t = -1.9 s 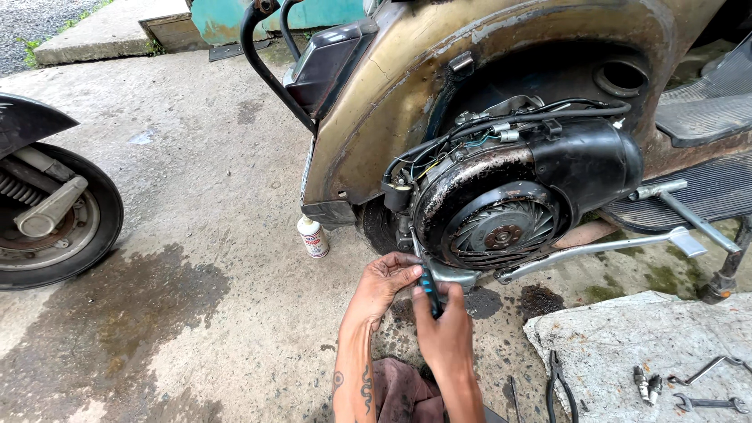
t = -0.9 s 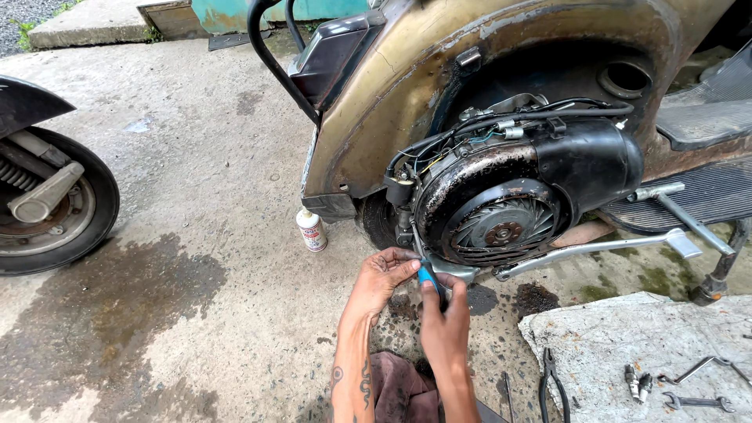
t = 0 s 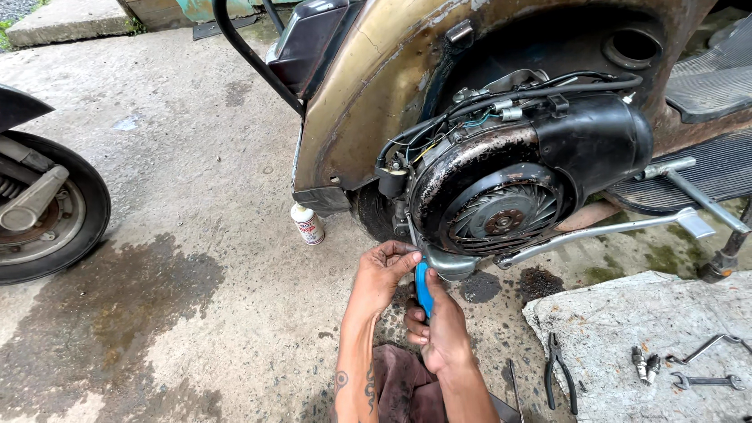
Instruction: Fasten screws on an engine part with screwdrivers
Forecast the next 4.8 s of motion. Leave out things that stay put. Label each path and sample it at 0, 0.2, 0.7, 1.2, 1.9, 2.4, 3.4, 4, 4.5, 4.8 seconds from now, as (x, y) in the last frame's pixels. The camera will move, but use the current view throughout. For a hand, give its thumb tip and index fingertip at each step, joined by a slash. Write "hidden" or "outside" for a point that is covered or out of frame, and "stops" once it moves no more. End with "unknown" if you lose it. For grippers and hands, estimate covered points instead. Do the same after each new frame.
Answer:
blue and black screwdriver: (422, 280) (419, 281) (414, 288) (423, 284) (468, 212) (467, 199) (476, 188) (548, 264) (589, 410) (566, 421)
left hand: (420, 256)/(418, 254) (421, 254)/(418, 257) (414, 255)/(414, 259) (422, 258)/(426, 258) (471, 213)/(474, 181) (465, 196)/(468, 166) (476, 183)/(483, 160) (537, 239)/(546, 227) (604, 379)/(599, 383) (572, 360)/(573, 364)
right hand: (429, 270)/(417, 289) (427, 269)/(417, 293) (418, 268)/(407, 293) (433, 267)/(413, 296) (475, 228)/(493, 199) (468, 212)/(488, 185) (479, 195)/(477, 222) (534, 301)/(554, 302) (554, 420)/outside outside

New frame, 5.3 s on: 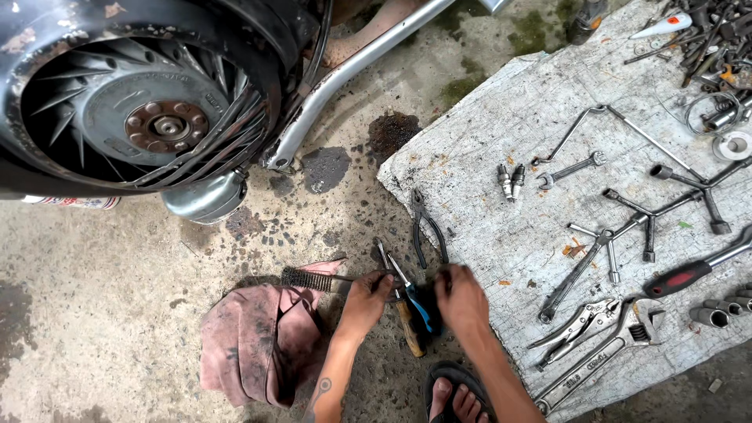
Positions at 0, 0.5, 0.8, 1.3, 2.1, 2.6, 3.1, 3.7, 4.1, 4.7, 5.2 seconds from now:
small metal screw: hidden hidden (440, 267) (333, 236) hidden hidden (309, 150) (306, 134) (295, 100) (286, 90) (285, 83)
left hand: (391, 275)/(393, 277) (390, 287)/(398, 297) (387, 278)/(394, 293) (321, 223)/(339, 225) (322, 150)/(278, 114) (340, 133)/(298, 87) (296, 137)/(308, 137) (297, 125)/(294, 112) (312, 132)/(296, 108) (328, 145)/(288, 98) (331, 152)/(291, 97)
right hand: (437, 283)/(440, 279) (455, 247)/(454, 237) (427, 257)/(425, 250) (350, 244)/(345, 230) (300, 50)/(299, 56) (321, 35)/(327, 39) (342, 162)/(326, 136) (316, 143)/(316, 128) (309, 107)/(312, 98) (302, 106)/(307, 90) (300, 99)/(307, 88)

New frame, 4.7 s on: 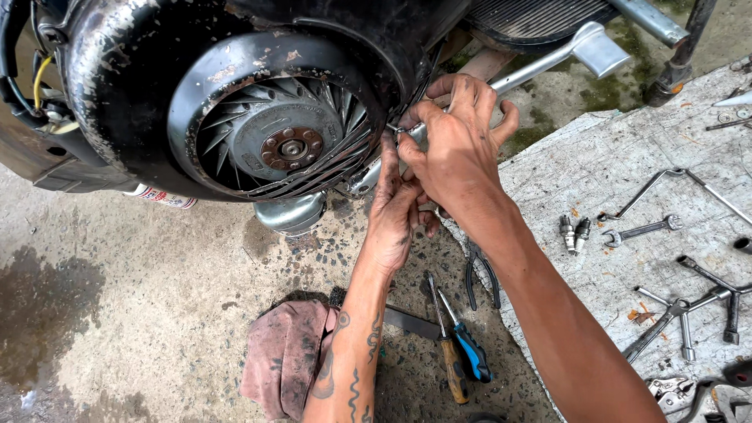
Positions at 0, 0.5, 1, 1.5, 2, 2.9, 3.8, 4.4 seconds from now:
blue and black screwdriver: (464, 340) (464, 340) (464, 340) (464, 340) (464, 340) (463, 336) (426, 201) (430, 202)
left hand: (420, 181)/(386, 134) (423, 188)/(391, 134) (419, 188)/(390, 130) (411, 193)/(389, 140) (414, 193)/(394, 131) (416, 342)/(425, 333) (417, 201)/(417, 184) (423, 204)/(423, 184)
right hand: (404, 143)/(410, 130) (403, 137)/(410, 128) (400, 132)/(403, 125) (391, 127)/(410, 120) (438, 162)/(430, 154) (466, 363)/(487, 357) (429, 231)/(447, 209) (432, 236)/(451, 212)

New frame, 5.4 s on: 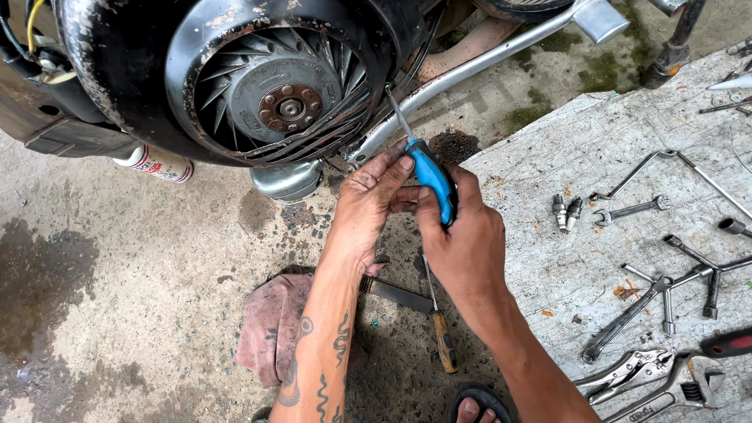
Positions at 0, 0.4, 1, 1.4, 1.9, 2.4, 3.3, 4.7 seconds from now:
blue and black screwdriver: (424, 165) (433, 167) (437, 158) (442, 157) (432, 156) (433, 167) (419, 159) (433, 123)
left hand: (416, 162)/(416, 145) (422, 145)/(431, 160) (426, 153)/(430, 163) (426, 144)/(437, 165) (423, 145)/(430, 162) (427, 142)/(431, 161) (419, 145)/(429, 161) (421, 140)/(431, 138)
right hand: (425, 191)/(437, 177) (426, 208)/(459, 175) (461, 189)/(460, 196) (455, 193)/(454, 206) (449, 192)/(468, 190) (442, 211)/(473, 176) (443, 199)/(437, 213) (457, 144)/(454, 161)

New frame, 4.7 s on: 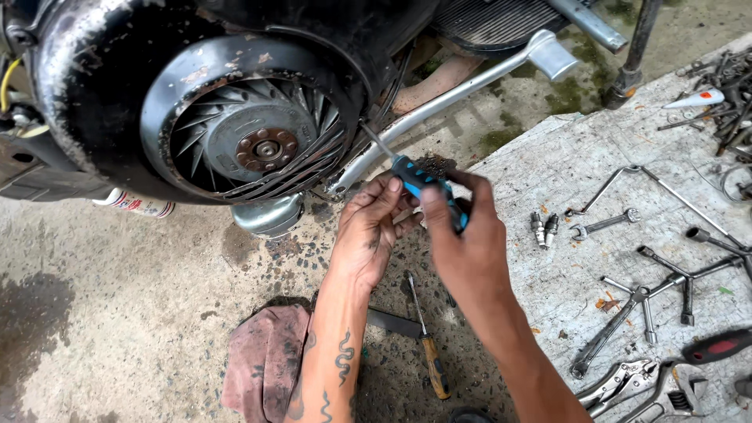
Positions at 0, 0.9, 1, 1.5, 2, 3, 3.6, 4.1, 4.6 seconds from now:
blue and black screwdriver: (411, 175) (403, 178) (418, 174) (406, 191) (432, 199) (449, 214) (455, 229) (452, 238) (455, 248)
left hand: (403, 178)/(412, 176) (381, 164)/(396, 169) (393, 165)/(406, 170) (399, 172)/(397, 179) (383, 173)/(376, 145) (375, 152)/(365, 130) (357, 128)/(362, 138) (367, 141)/(374, 144) (380, 136)/(380, 144)
right hand: (437, 185)/(435, 198) (399, 196)/(421, 189) (421, 171)/(425, 186) (406, 213)/(407, 207) (437, 222)/(429, 226) (453, 242)/(448, 245) (457, 251)/(456, 260) (456, 259)/(455, 266) (461, 270)/(458, 277)

